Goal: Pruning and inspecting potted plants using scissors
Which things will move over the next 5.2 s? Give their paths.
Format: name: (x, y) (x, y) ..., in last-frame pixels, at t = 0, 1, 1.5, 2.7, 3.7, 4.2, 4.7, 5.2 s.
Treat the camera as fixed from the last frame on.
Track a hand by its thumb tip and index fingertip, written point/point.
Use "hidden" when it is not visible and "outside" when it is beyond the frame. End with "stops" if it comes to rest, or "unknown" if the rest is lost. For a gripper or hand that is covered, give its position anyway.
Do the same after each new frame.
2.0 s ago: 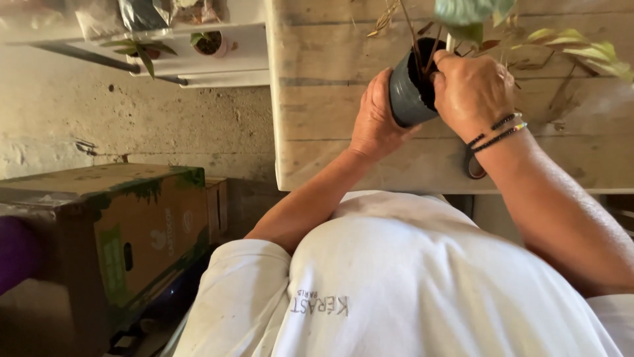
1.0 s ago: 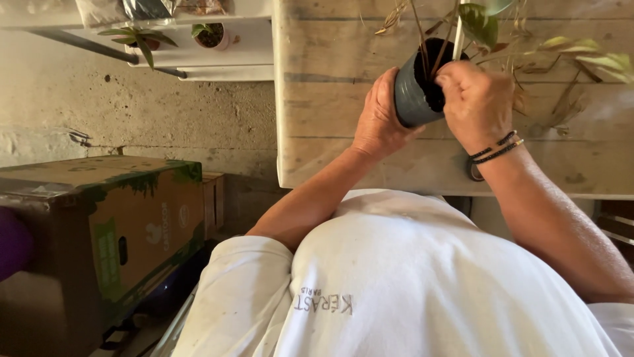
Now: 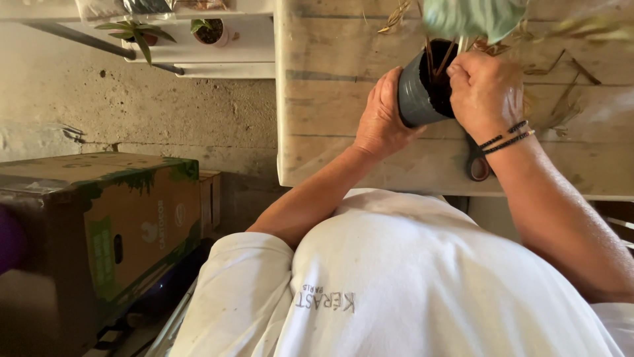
striped-leaf plant in dark pot: (426, 83) (443, 84) (458, 79) (445, 96) (452, 99) (462, 91) (447, 90) (459, 94)
white plant label stake: (464, 42) (466, 32) (454, 10) (450, 13) outside outside (575, 15) (581, 63)
left hand: (422, 127)/(402, 71) (436, 130)/(403, 71) (447, 129)/(421, 68) (439, 139)/(430, 79) (436, 143)/(422, 75) (455, 133)/(441, 67) (429, 109)/(429, 88) (453, 137)/(435, 86)
right hand: (455, 65)/(456, 76) (473, 128)/(481, 116) (460, 123)/(472, 97) (459, 99)/(465, 109) outside (459, 9)/(452, 6) (586, 27)/(573, 14) (601, 78)/(594, 77)

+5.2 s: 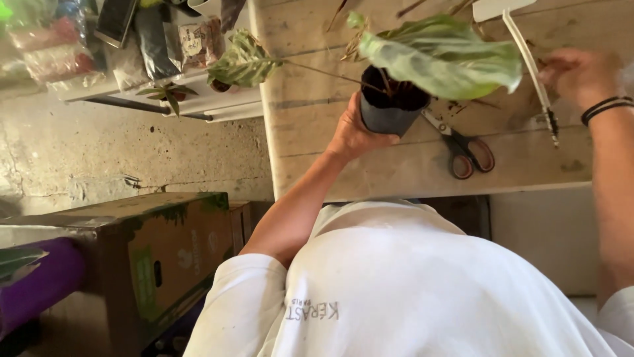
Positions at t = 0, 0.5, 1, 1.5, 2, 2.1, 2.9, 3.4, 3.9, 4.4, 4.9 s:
striped-leaf plant in dark pot: (392, 99) (389, 106) (383, 104) (383, 110) (387, 72) (382, 66) (376, 61) stops
left hand: (395, 138)/(375, 96) (391, 146)/(372, 93) (391, 149)/(371, 94) (386, 152)/(369, 94) (375, 106)/(348, 57) (349, 69)/(354, 47) (301, 100)/(292, 69) (279, 113)/(269, 89) (250, 140)/(235, 92) (244, 112)/(251, 95) (245, 110)/(262, 101)
right hand: (555, 61)/(548, 61) (412, 142)/(424, 115) (405, 138)/(412, 126) (410, 121)/(419, 122) (403, 81)/(430, 98) (404, 81)/(426, 98) (429, 67)/(423, 65) (442, 73)/(447, 67) (437, 96)/(436, 90) (289, 116)/(301, 81) (281, 86)/(282, 89)

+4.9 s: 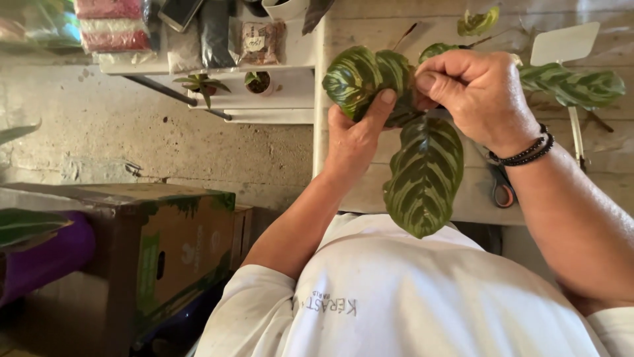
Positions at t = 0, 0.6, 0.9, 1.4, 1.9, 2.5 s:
striped-leaf plant in dark pot: (432, 77) (432, 77) (432, 77) (432, 77) (452, 80) (451, 68)
left hand: (389, 92)/(397, 89) (384, 92)/(379, 74) (369, 131)/(383, 79) (449, 132)/(426, 87) (469, 96)/(458, 80) (446, 67)/(451, 44)
right hand: (419, 78)/(414, 81) outside/(626, 85) outside/(632, 151) (583, 37)/(565, 49) (527, 6)/outside (579, 25)/(577, 22)

